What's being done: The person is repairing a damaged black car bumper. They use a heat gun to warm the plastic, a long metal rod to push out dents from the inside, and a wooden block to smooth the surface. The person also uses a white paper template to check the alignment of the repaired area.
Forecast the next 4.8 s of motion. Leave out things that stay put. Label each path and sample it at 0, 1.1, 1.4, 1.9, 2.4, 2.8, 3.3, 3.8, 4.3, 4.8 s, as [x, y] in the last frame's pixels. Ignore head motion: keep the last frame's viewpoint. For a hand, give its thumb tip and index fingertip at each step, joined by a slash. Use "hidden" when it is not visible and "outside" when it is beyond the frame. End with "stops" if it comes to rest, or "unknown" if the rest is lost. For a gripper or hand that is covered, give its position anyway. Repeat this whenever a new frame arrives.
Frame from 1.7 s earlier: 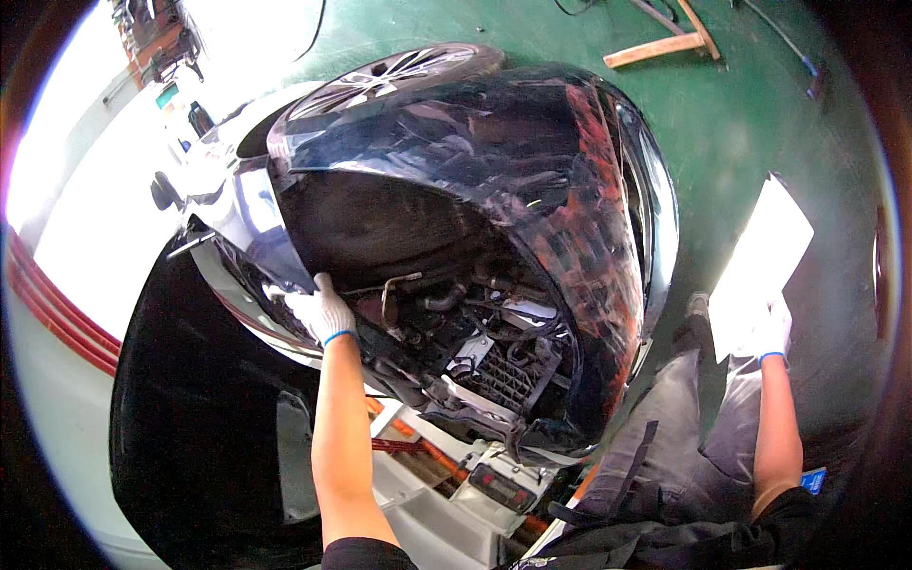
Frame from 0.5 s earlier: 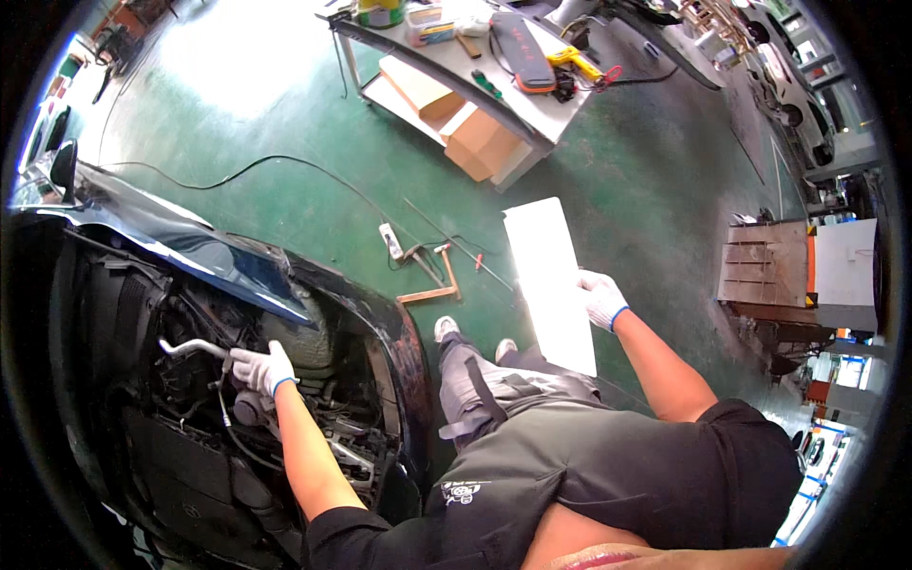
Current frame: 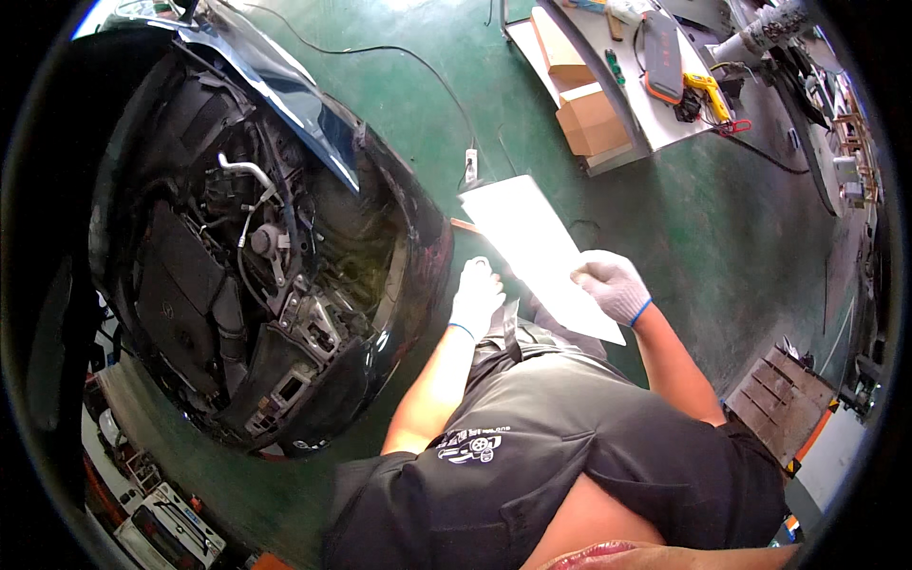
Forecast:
white paper template: [542, 256] [547, 161] [423, 83] [376, 105] [368, 117] [362, 112] [291, 79] stops
left hand: [493, 280]/[500, 274] [438, 301]/[444, 302] [331, 301]/[328, 295] [312, 254]/[289, 244] [310, 253]/[289, 244] [309, 254]/[288, 242] [308, 254]/[287, 244] [301, 246]/[284, 239] [250, 266]/[244, 251] [425, 307]/[408, 296]
right hand: [580, 279]/[577, 280] [571, 164]/[568, 164] [472, 80]/[465, 80] [404, 84]/[400, 83] [404, 99]/[402, 96] [398, 97]/[394, 91] [427, 104]/[432, 86] [540, 311]/[546, 307] [595, 285]/[598, 284] [606, 266]/[610, 263]

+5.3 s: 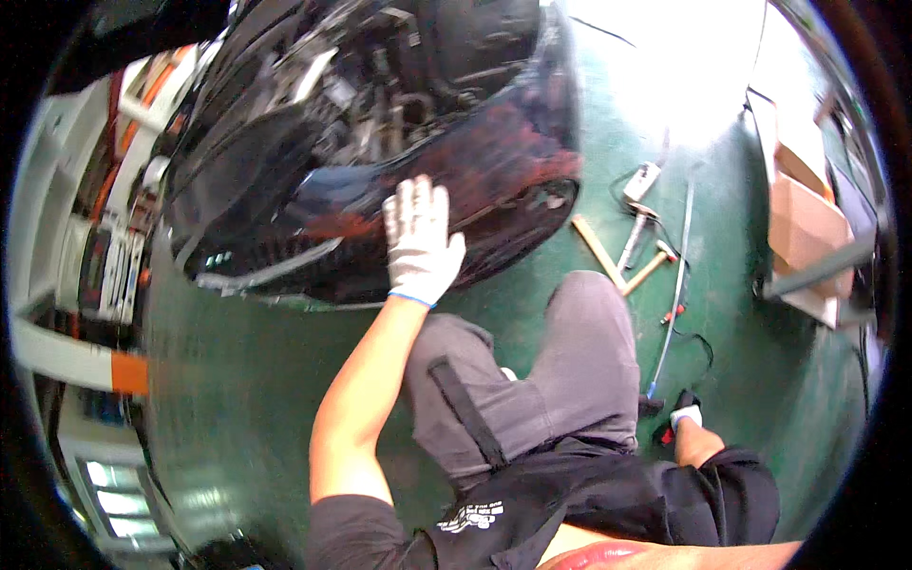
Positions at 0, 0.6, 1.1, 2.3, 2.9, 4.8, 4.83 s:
black and red heat gun: [675, 419] [686, 417] [752, 277] [651, 263] [666, 251] [664, 184] [662, 181]
left hand: [455, 238]/[436, 188] [497, 244]/[488, 192] [619, 271]/[611, 225] [564, 250]/[526, 198] [417, 232]/[365, 180] [501, 198]/[477, 136] [497, 195]/[469, 134]
right hand: [674, 416]/[680, 415] [691, 407]/[703, 407] [794, 290]/[781, 277] [633, 313]/[639, 297] [649, 306]/[654, 282] [656, 236]/[657, 239] [658, 234]/[658, 237]

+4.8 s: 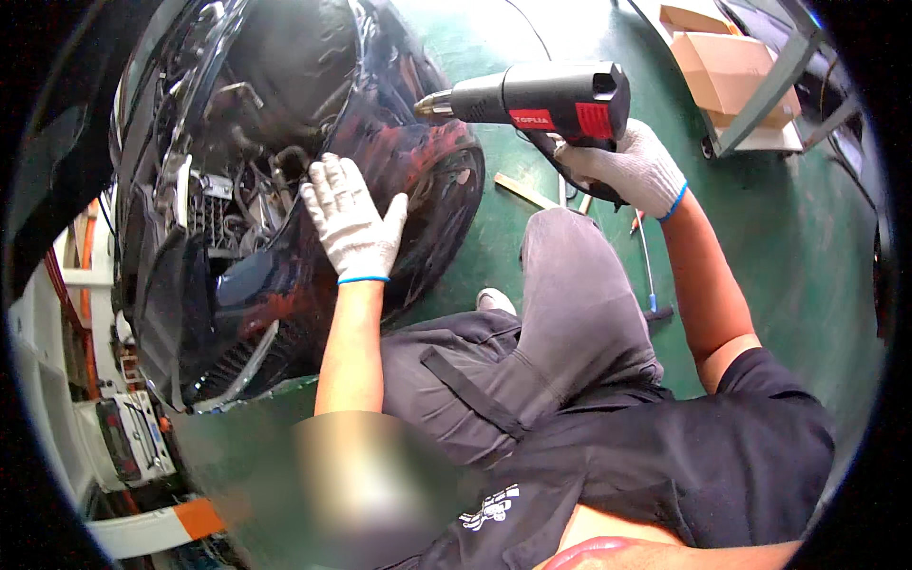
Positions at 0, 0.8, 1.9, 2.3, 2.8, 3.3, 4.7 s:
black and red heat gun: [544, 105] [522, 92] [516, 95] [512, 96] [509, 100] [506, 106] [500, 108]
left hand: [402, 197]/[343, 157] [350, 190]/[293, 180] [346, 190]/[295, 180] [348, 195]/[295, 182] [342, 196]/[296, 182] [343, 195]/[296, 180] [350, 187]/[301, 173]
right hand: [573, 158]/[575, 160] [557, 139]/[558, 135] [555, 141]/[554, 128] [548, 143]/[546, 128] [545, 143]/[546, 127] [538, 142]/[542, 126] [543, 144]/[545, 139]

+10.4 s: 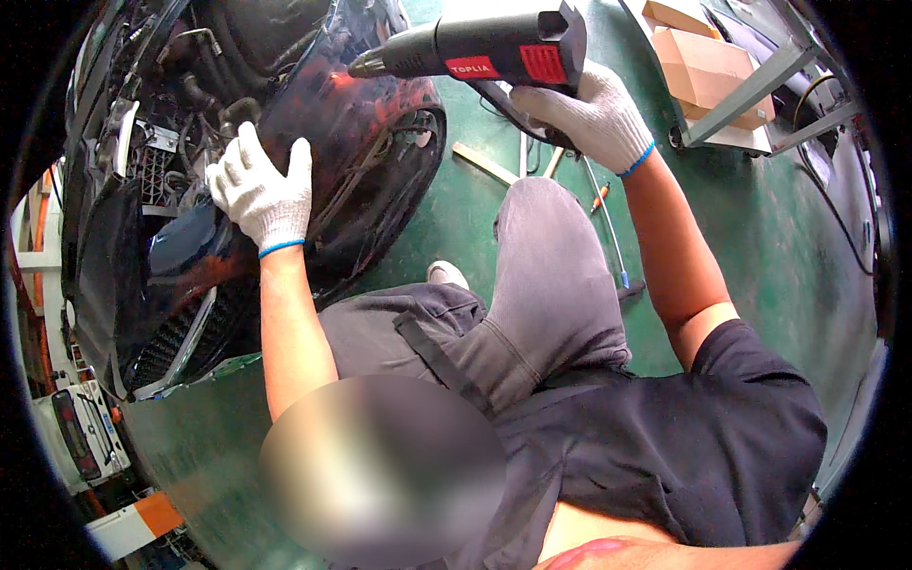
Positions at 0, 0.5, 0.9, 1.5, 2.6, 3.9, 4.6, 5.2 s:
black and red heat gun: [482, 53] [490, 61] [494, 57] [519, 57] [518, 60] [525, 65] [542, 75] [512, 64]
left hand: [300, 141]/[249, 121] [302, 141]/[249, 121] [302, 142]/[251, 121] [308, 124]/[264, 119] [295, 128]/[260, 123] [298, 133]/[260, 117] stops
right hand: [521, 101]/[520, 94] [523, 101]/[525, 99] [530, 97]/[529, 94] [558, 89]/[556, 96] [553, 81]/[555, 86] [559, 106]/[558, 109] [554, 110]/[552, 118] [541, 110]/[540, 116]

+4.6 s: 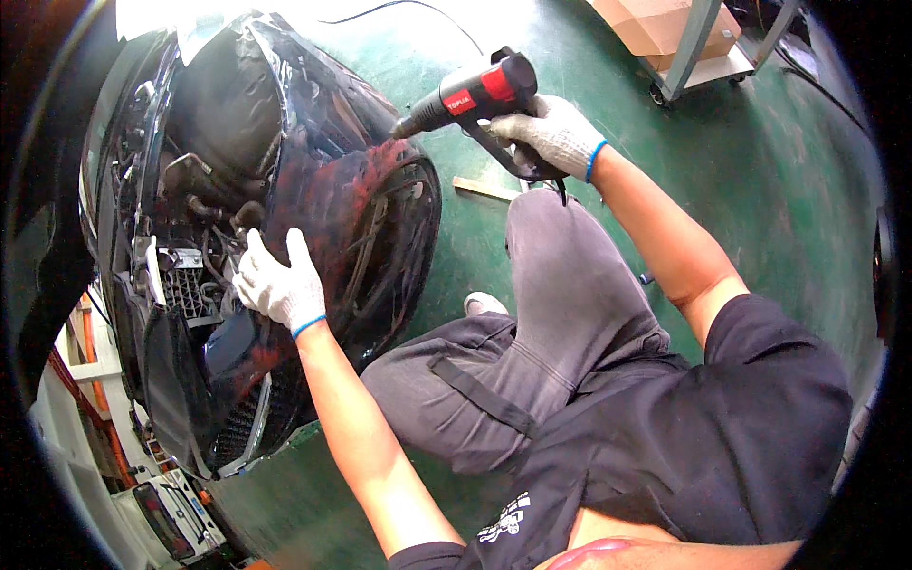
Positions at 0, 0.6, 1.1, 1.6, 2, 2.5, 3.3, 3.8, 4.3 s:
black and red heat gun: [473, 97] [432, 105] [449, 101] [438, 100] [433, 99] [435, 99] [634, 91] [729, 276] [720, 277]
left hand: [292, 232]/[251, 230] [294, 234]/[252, 232] [295, 231]/[252, 230] [296, 234]/[253, 233] [297, 232]/[253, 231] [298, 233]/[252, 230] [296, 238]/[254, 232] [275, 240]/[241, 236] [274, 249]/[246, 236]
right hand: [497, 126]/[502, 133] [478, 135]/[485, 138] [492, 127]/[496, 132] [481, 127]/[488, 130] [478, 124]/[487, 130] [479, 123]/[486, 125] [644, 124]/[635, 126] [711, 281]/[706, 287] [696, 266]/[682, 281]

